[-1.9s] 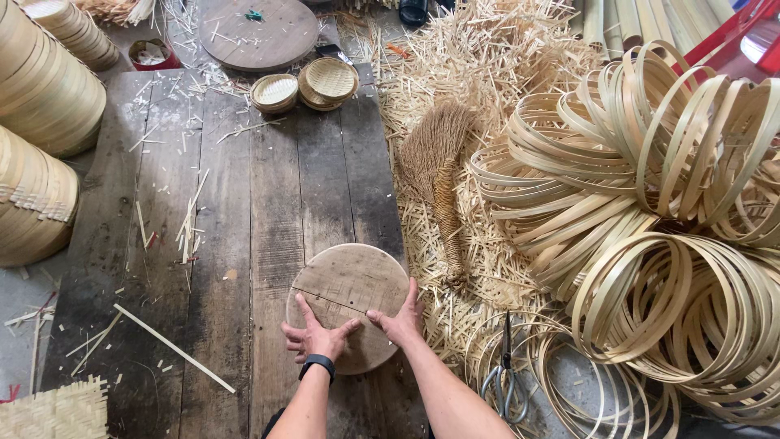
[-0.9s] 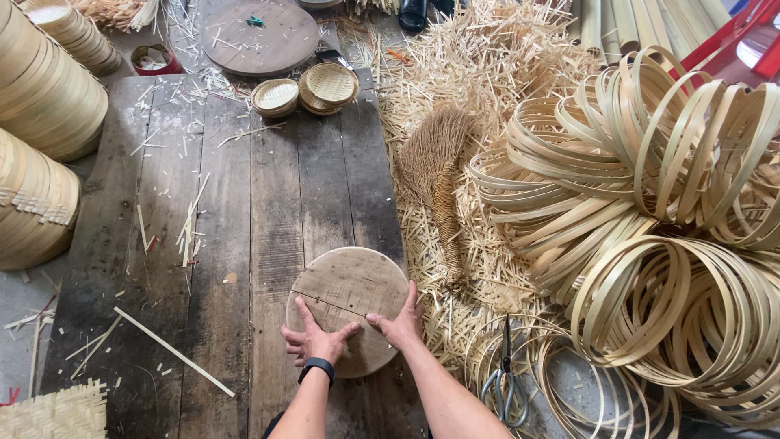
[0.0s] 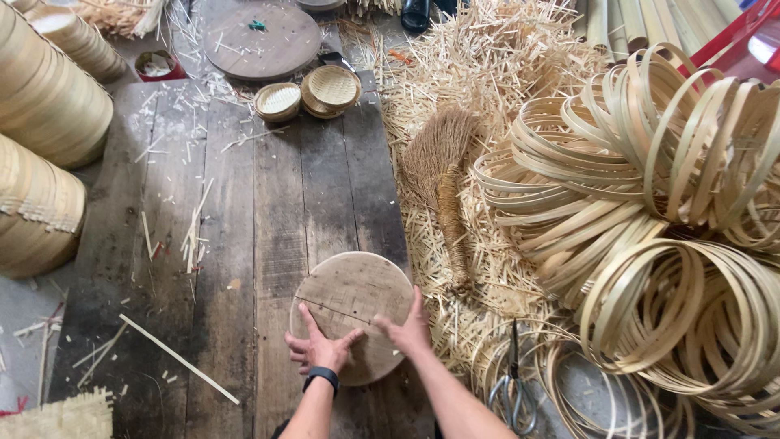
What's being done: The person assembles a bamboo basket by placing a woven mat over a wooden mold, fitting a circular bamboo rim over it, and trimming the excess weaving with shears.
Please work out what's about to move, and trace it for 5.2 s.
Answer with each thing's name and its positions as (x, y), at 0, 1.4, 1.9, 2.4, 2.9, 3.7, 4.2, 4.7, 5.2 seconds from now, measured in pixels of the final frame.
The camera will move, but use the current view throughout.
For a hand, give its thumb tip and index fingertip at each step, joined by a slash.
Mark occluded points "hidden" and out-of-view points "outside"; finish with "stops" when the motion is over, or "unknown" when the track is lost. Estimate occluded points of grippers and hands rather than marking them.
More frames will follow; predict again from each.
round wooden mold: (353, 317) (358, 312) (350, 318) (350, 319) hidden hidden hidden (320, 321) hidden
woven bamboo mat: (56, 422) (56, 422) outside outside (307, 334) (346, 340) (326, 340) (358, 338) (326, 329)
left hand: (360, 331)/(299, 305) (188, 376)/(109, 376) outside outside (303, 400)/(312, 389) (282, 355)/(271, 354) (276, 353)/(265, 352) (365, 399)/(369, 395) (272, 341)/(260, 336)
right hand: (376, 324)/(419, 286) (387, 311)/(418, 300) (382, 331)/(409, 335) (380, 335)/(416, 334) (442, 303)/(413, 311) (413, 330)/(424, 328) (339, 373)/(344, 333) (348, 374)/(346, 341) (336, 363)/(338, 326)

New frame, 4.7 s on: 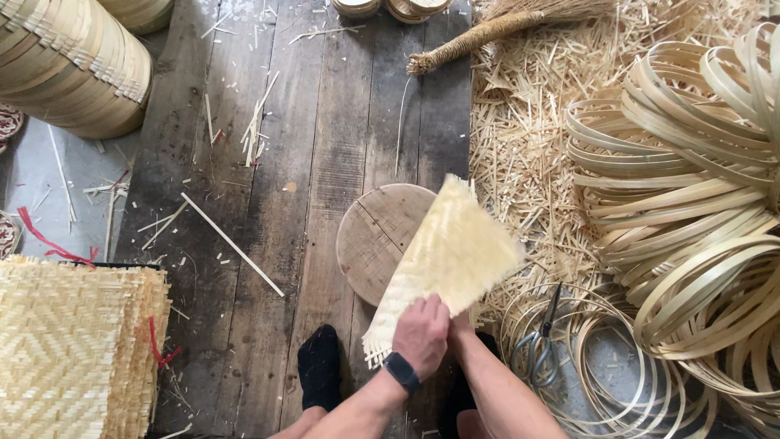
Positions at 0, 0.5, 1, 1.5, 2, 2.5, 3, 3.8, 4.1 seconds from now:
woven bamboo mat: (441, 262) (405, 248) (406, 253) (395, 254) (395, 251) (398, 257) (407, 258) (430, 279) (430, 279)
thin bamboo hoop: hidden hidden hidden hidden hidden hidden (570, 364) (499, 210) (460, 200)
metal shears: (541, 337) (541, 337) (541, 337) (541, 337) (556, 326) (598, 256) (584, 253) stops
left hand: (435, 319)/(438, 316) (344, 249)/(333, 242) (346, 253)/(336, 251) (342, 255)/(325, 250) (346, 252)/(308, 237) (353, 250)/(313, 229) (364, 245)/(324, 227) (381, 221)/(404, 216) (355, 214)/(373, 213)
right hand: (411, 295)/(415, 265) (404, 282)/(410, 249) (463, 254)/(467, 257) (521, 254)/(520, 258) (531, 327)/(575, 349) (567, 273)/(577, 272) (493, 344)/(500, 342) (617, 235)/(595, 239) (507, 290)/(523, 264)

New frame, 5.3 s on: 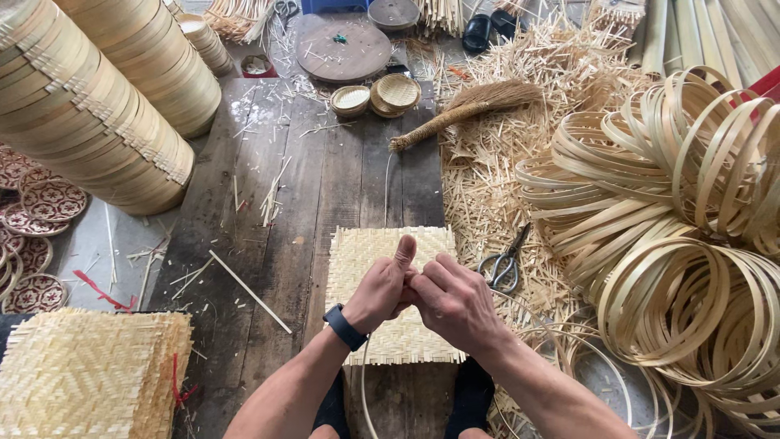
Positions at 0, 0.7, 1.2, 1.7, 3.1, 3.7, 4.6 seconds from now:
thin bamboo hoop: (396, 366) (418, 283) (410, 262) (410, 300) (390, 291) stops
left hand: (405, 241)/(399, 295) (326, 233)/(336, 243) (326, 225)/(329, 244) (338, 231)/(342, 253) (332, 292)/(327, 289) (331, 298)/(326, 292) (329, 290)/(323, 294)
right hand: (406, 286)/(413, 283) (512, 233)/(487, 238) (501, 240)/(477, 253) (493, 247)/(480, 268) (444, 287)/(449, 281) stops

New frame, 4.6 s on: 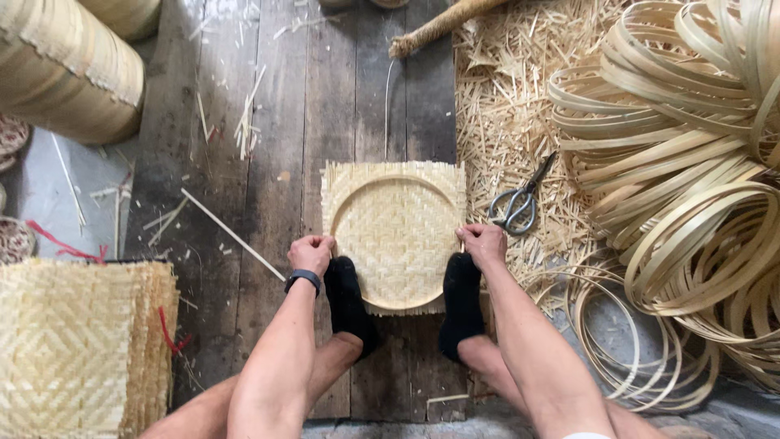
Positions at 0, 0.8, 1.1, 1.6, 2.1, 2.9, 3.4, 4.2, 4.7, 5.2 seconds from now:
woven bamboo mat: (394, 238) (404, 230) (409, 226) (411, 221) (408, 224) (404, 226) (400, 229) (399, 227) (404, 235) (401, 241)
thin bamboo hoop: (397, 241) (404, 237) (410, 232) (412, 227) (407, 226) (404, 230) (401, 231) (401, 231) (405, 237) (402, 243)
left hand: (330, 237)/(325, 242) (403, 173)/(401, 171) (407, 169)/(405, 164) (409, 170)/(408, 168) (412, 168)/(403, 176) (402, 172)/(393, 185) (403, 172)/(392, 186) (401, 164)/(395, 175) (349, 196)/(348, 212) (350, 195)/(350, 208)
right hand: (458, 230)/(464, 229) (383, 293)/(383, 261) (377, 259)/(379, 235) (383, 237)/(387, 218) (424, 172)/(422, 175) (447, 188)/(446, 197) (450, 187)/(446, 217) (415, 164)/(415, 158) (351, 185)/(370, 188) (352, 189)/(361, 184)

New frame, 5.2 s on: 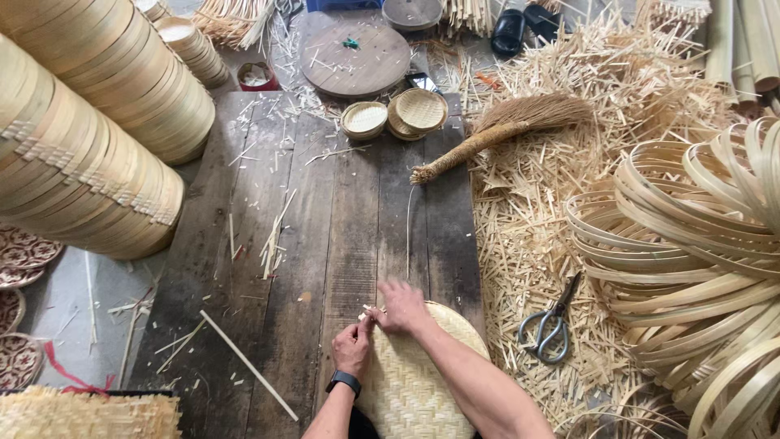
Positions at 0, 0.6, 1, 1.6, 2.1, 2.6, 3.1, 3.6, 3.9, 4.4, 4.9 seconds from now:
round wooden mold: hidden hidden hidden hidden hidden hidden (441, 375) (444, 385) (434, 378) (429, 378) (421, 378)
woven bamboo mat: (420, 372) (425, 368) (423, 376) (408, 369) (416, 356) (410, 376) (438, 378) (442, 389) (432, 383) (428, 382) (419, 380)
thin bamboo hoop: (422, 374) (425, 370) (423, 378) (408, 373) (416, 360) (409, 382) (440, 380) (444, 389) (433, 383) (429, 382) (420, 381)
metal shears: (552, 321) (552, 321) (552, 321) (552, 321) (552, 321) (552, 321) (552, 321) (548, 320) (548, 325) (581, 388) (523, 386)
left hand: (367, 319)/(365, 329) (352, 329)/(359, 346) (353, 332)/(356, 350) (352, 329)/(346, 336) (347, 342)/(343, 346) (344, 347)/(349, 348) (324, 338)/(357, 335) (480, 415)/(431, 339) (477, 415)/(458, 391) (452, 421)/(448, 395) (470, 400)/(439, 358)
right hand: (370, 313)/(379, 304) (355, 330)/(373, 325) (362, 324)/(373, 317) outside outside (485, 390)/(488, 383) (539, 360)/(508, 358) (522, 346)/(546, 342) (524, 348)/(546, 347) (557, 400)/(558, 404) (502, 390)/(503, 404)

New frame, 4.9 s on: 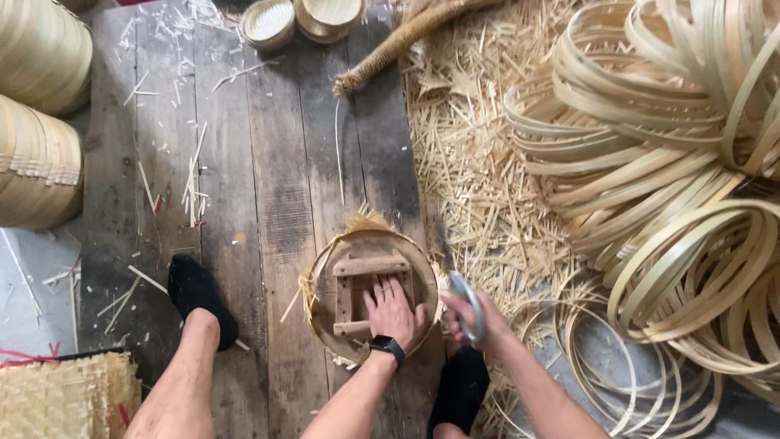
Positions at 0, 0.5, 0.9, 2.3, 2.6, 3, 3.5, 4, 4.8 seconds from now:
metal shears: (457, 284) (458, 276) (451, 264) (443, 259) (459, 265) (462, 267) (449, 264) (442, 263) (456, 264)
left hand: (422, 306)/(389, 273) (415, 328)/(402, 283) (405, 332)/(402, 286) (424, 316)/(398, 265) (416, 326)/(406, 269) (404, 340)/(408, 280) (429, 303)/(385, 274) (424, 322)/(392, 274) (398, 354)/(401, 294)
right hand: (443, 292)/(447, 305) (472, 285)/(481, 287) (462, 271)/(476, 268) (477, 280)/(476, 281) (473, 279)/(483, 276) (468, 274)/(481, 265) (472, 281)/(478, 262) (461, 264)/(465, 251) (479, 265)/(481, 267)

